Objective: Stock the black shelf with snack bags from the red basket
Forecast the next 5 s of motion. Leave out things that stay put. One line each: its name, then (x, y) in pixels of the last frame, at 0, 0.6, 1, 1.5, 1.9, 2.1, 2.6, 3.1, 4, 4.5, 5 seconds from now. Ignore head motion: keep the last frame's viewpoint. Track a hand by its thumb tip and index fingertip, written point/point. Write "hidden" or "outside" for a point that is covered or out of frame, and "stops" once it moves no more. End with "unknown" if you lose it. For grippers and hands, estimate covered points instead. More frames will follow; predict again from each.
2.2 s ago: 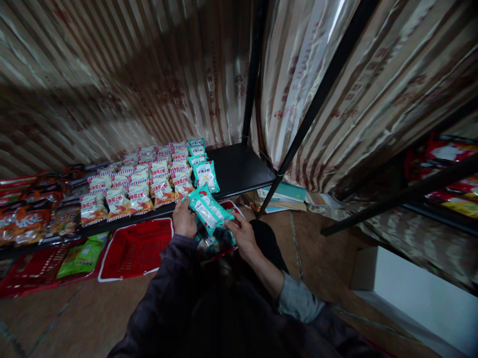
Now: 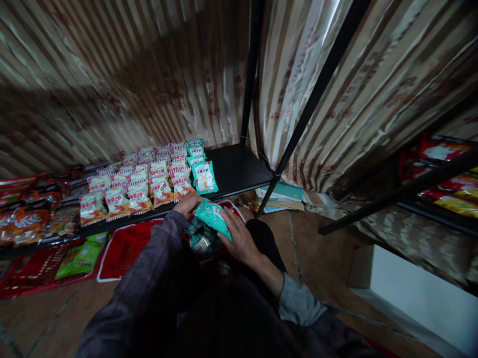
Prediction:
teal snack bag: (213, 217) (223, 212) (227, 203) (230, 202) (235, 196) (236, 190) (233, 167) (223, 139) (215, 146) stops
left hand: (206, 196)/(202, 198) (213, 199)/(211, 200) (226, 218)/(221, 213) (231, 217)/(223, 209) unknown
right hand: (220, 234)/(220, 211) (233, 216)/(227, 211) (236, 209)/(232, 207) (238, 208)/(238, 202) (244, 201)/(243, 195) (244, 195)/(244, 190) (238, 171)/(240, 166) (226, 142)/(229, 137) (219, 149)/(221, 147) stops

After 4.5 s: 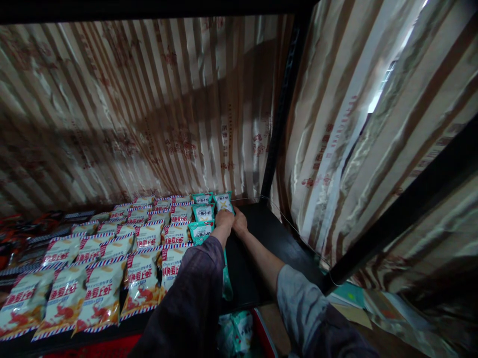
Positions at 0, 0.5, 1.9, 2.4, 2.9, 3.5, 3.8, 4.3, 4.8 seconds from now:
left hand: (232, 208)/(228, 207) (231, 212)/(231, 211) (221, 256)/(216, 238) (219, 256)/(216, 239) (220, 268)/(218, 247) (216, 274)/(212, 252) stops
right hand: (227, 212)/(229, 206) (227, 213)/(229, 205) (223, 223)/(213, 218) (221, 224)/(213, 218) (230, 230)/(219, 225) (225, 234)/(216, 228) (222, 235)/(213, 229) stops

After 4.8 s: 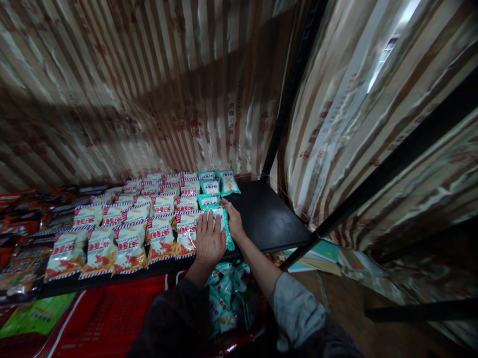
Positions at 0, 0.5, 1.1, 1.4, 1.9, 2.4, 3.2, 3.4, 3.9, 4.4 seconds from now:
left hand: (224, 231)/(220, 216) (227, 228)/(222, 212) (227, 226)/(221, 211) (224, 208)/(219, 196) (221, 200)/(216, 191) (221, 200)/(216, 191) (199, 241)/(195, 222) (199, 241)/(195, 223) (149, 254)/(137, 238) (142, 249)/(134, 233)
right hand: (230, 203)/(221, 200) (230, 192)/(222, 188) (229, 186)/(220, 183) (230, 186)/(221, 183) (229, 186)/(219, 184) (228, 186)/(220, 183) (212, 235)/(209, 218) (212, 235)/(209, 219) (181, 258)/(175, 239) (180, 250)/(176, 234)

